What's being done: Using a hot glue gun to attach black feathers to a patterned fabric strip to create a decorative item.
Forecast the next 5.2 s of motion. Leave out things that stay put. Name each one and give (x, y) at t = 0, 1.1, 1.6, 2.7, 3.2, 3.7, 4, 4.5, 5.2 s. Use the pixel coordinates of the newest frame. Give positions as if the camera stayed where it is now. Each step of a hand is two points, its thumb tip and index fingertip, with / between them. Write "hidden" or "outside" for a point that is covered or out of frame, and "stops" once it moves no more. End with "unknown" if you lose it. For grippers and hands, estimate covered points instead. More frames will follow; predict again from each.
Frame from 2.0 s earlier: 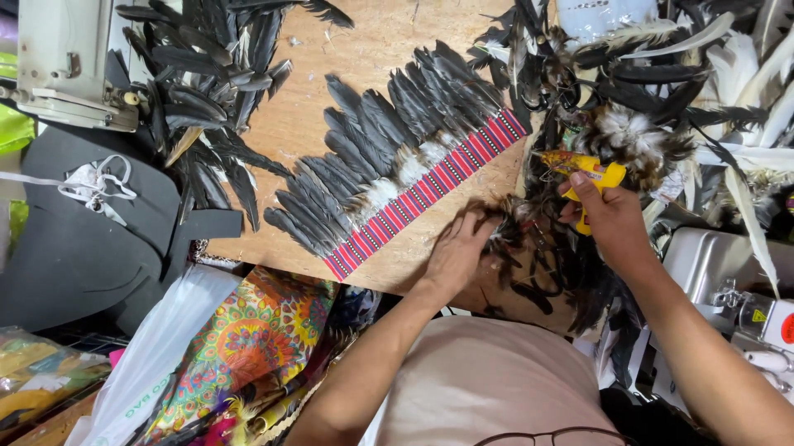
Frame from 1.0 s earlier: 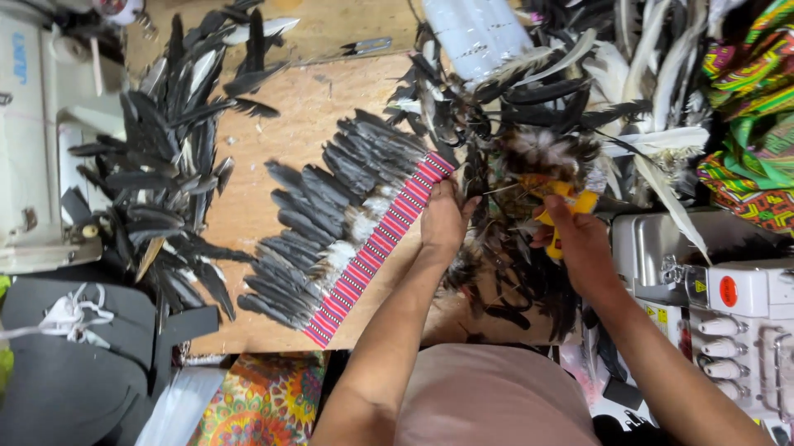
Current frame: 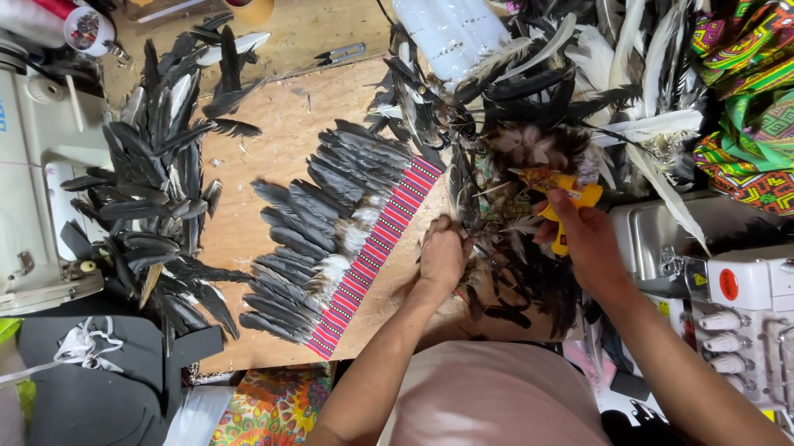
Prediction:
yellow hot glue gun: (563, 196) (469, 235) (451, 205) (424, 187) (444, 187) (457, 187) (474, 184) (535, 179) (559, 174)
small brown downy feather: hidden (444, 266) (398, 246) (370, 206) (374, 204) (375, 204) (354, 200) (372, 204) (372, 204)
left hand: (477, 244)/(462, 239) (453, 279)/(446, 262) (393, 254)/(396, 249) (369, 200)/(369, 198) (371, 201)/(371, 201) (380, 205)/(367, 202) (347, 188)/(338, 183) (398, 264)/(405, 266) (481, 217)/(480, 212)
right hand: (560, 196)/(538, 209) (466, 225)/(448, 247) (442, 209)/(451, 235) (414, 191)/(430, 215) (430, 190)/(446, 220) (442, 190)/(458, 220) (462, 183)/(471, 214) (527, 175)/(513, 203) (558, 171)/(534, 195)

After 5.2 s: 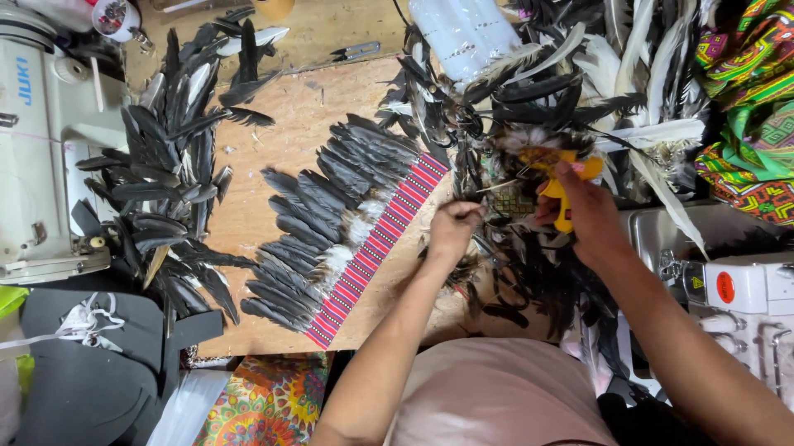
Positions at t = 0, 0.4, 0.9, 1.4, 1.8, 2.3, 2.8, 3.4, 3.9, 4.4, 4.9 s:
yellow hot glue gun: (566, 171) (589, 163) (572, 172) (553, 186) (496, 225) (499, 220) (483, 236) (499, 218) (518, 213) (482, 212) (503, 204)
tuft of fluffy brown and white feathers: (464, 270) (464, 270) (464, 270) (452, 247) (463, 253) (467, 260) stops
left hand: (487, 213)/(486, 209) (452, 226)/(453, 220) (447, 251)/(433, 254) (436, 263)/(441, 263) (469, 276)/(460, 260) (451, 272)/(451, 267) (455, 294)/(453, 275) (423, 262)/(424, 250) (442, 238)/(441, 232) (444, 262)/(430, 230) (415, 267)/(417, 256)
right hand: (565, 167)/(540, 192) (583, 155)/(558, 187) (564, 165)/(546, 191) (552, 180)/(529, 202) (497, 213)/(476, 235) (497, 213)/(477, 234) (479, 228)/(470, 250) (484, 216)/(474, 236) (503, 209)/(501, 235) (477, 202)/(459, 223) (512, 199)/(479, 220)

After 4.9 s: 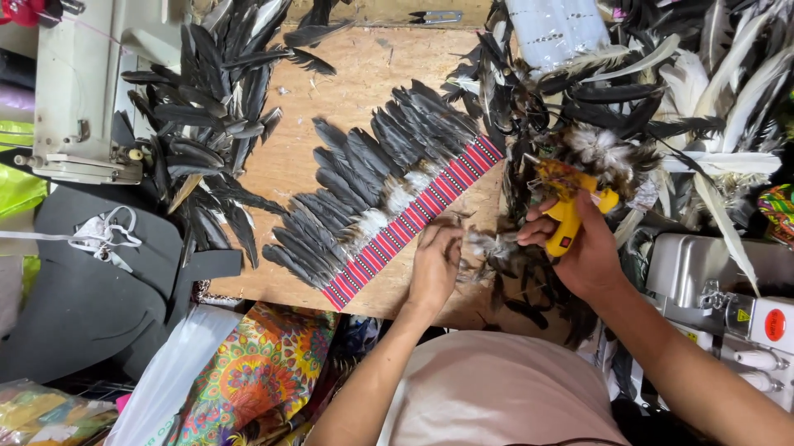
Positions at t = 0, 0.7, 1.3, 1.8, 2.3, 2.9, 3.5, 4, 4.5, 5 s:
yellow hot glue gun: (572, 196) (541, 208) (486, 162) (474, 159) (499, 164) (531, 178) (517, 207) (509, 218) (516, 220) (498, 177)
small white and brown downy feather: (486, 240) (483, 237) (414, 178) (428, 167) stops
small grey-brown downy feather: hidden hidden hidden hidden hidden hidden (468, 247) (467, 256) (470, 252) (419, 184)
left hand: (459, 244)/(463, 233) (485, 235)/(476, 231) (417, 185)/(415, 184) (429, 167)/(429, 163) (432, 171)/(429, 168) (441, 249)/(437, 242) (457, 240)/(459, 239) (459, 251)/(468, 245) (456, 240)/(458, 247) (425, 187)/(424, 194)
right hand: (584, 192)/(541, 208) (545, 213)/(520, 213) (484, 170)/(493, 193) (470, 166)/(485, 192) (488, 166)/(498, 201) (521, 178)/(519, 207) (508, 200)/(494, 219) (508, 216)/(488, 230) (505, 225)/(493, 225) (487, 182)/(492, 213)

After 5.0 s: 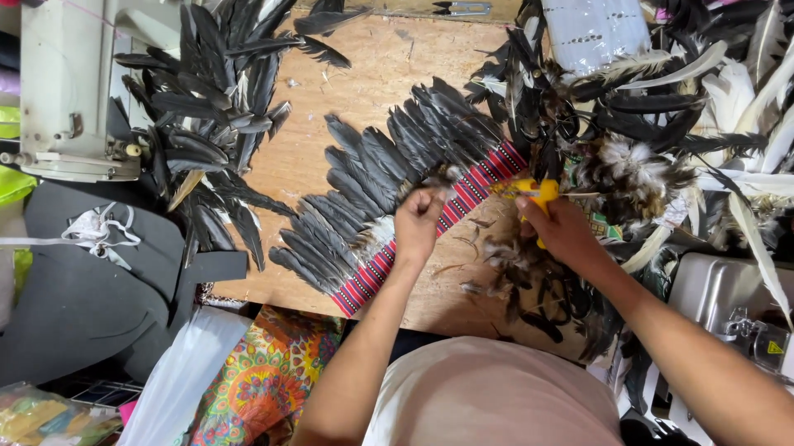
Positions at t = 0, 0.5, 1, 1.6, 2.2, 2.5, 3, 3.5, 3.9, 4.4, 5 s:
yellow hot glue gun: (530, 191) (504, 167) (521, 170) (547, 175) (562, 190) (543, 193) (548, 192) (543, 188) (514, 164) (515, 164) (539, 169)
small grey-brown downy feather: (442, 192) (453, 169) (453, 168) (456, 166) (460, 164) (460, 164) (460, 164) (460, 164) hidden hidden hidden
left hand: (449, 197)/(447, 203) (457, 170)/(455, 171) (458, 168)/(455, 168) (469, 179)/(466, 177) (487, 236)/(482, 232) (495, 251)/(494, 239) (479, 236)/(477, 219) (488, 213)/(483, 216) (461, 163)/(463, 163) (467, 161)/(465, 162) (468, 169)/(461, 165)
right hand: (519, 197)/(520, 228) (500, 174)/(509, 202) (510, 173)/(511, 206) (559, 166)/(525, 192) (571, 183)/(540, 206) (549, 184)/(521, 200) (557, 187)/(527, 212) (532, 193)/(524, 227) (508, 173)/(518, 194) (510, 172)/(515, 195) (529, 174)/(530, 208)

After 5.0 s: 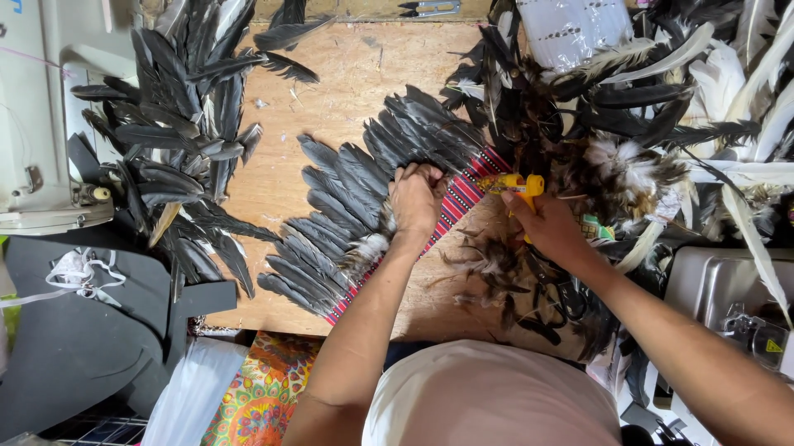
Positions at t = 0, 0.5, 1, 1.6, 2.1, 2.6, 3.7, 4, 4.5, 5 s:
yellow hot glue gun: (519, 186) (530, 196) (575, 216) (591, 223) (596, 230) (595, 237) (560, 235) (547, 230) (540, 207) (498, 181)
long translucent glue stick: hidden hidden hidden hidden (615, 228) (578, 347) (581, 378) (581, 349) (664, 209) (597, 164)
left hand: (448, 184)/(441, 180) (464, 135)/(455, 142) (559, 20)/(568, 17) (572, 6)/(571, 12) (596, 257)/(612, 253) (586, 366)/(584, 369) (596, 362)/(593, 369) (584, 327)/(590, 327) (444, 183)/(439, 155) (439, 172)/(440, 167)
right hand: (508, 194)/(513, 225) (522, 207)/(520, 227) (566, 227)/(550, 237) (578, 231)/(568, 241) (591, 246)/(602, 240) (586, 254)/(602, 248) (565, 263)/(581, 224) (549, 255)/(567, 232) (531, 207)/(532, 254) (489, 183)/(503, 227)

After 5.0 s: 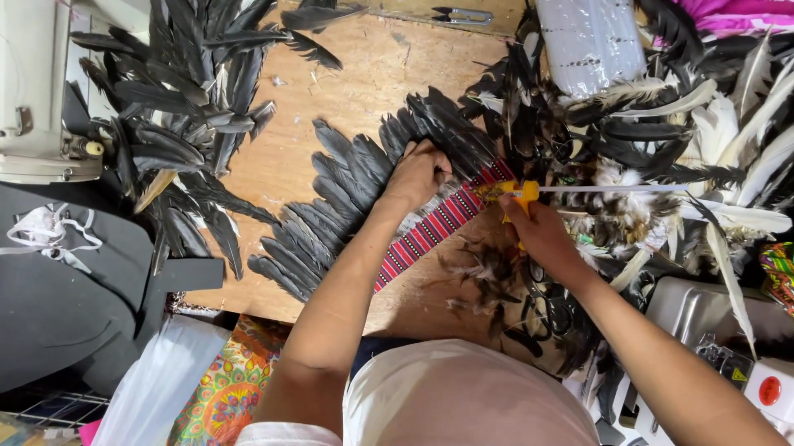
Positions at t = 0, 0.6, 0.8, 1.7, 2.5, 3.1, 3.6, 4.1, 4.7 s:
yellow hot glue gun: (514, 192) (504, 184) (506, 182) (530, 192) (580, 240) (534, 264) (570, 264) (588, 254) (609, 246)
long translucent glue stick: (613, 188) (596, 174) (599, 174) (637, 192) (699, 264) (648, 280) (678, 299) (669, 306) (715, 295)
tuft of fluffy brown and white feathers: (489, 265) (489, 265) (489, 265) (489, 265) (489, 265) (489, 265) (494, 273) (523, 275) (543, 294)
left hand: (449, 177)/(450, 172) (452, 185)/(447, 186) (452, 187)/(448, 188) (459, 185)/(450, 175) (438, 239)/(436, 247) (450, 309)/(445, 304) (506, 303)/(484, 271) (515, 262)/(517, 255) (481, 305)/(483, 298)
right hand: (506, 193)/(512, 238) (496, 187)/(505, 220) (498, 186)/(505, 218) (515, 190)/(515, 232) (578, 234)/(554, 256) (532, 267)/(513, 280) (566, 260)/(540, 267) (599, 255)/(561, 245) (607, 246)/(579, 261)

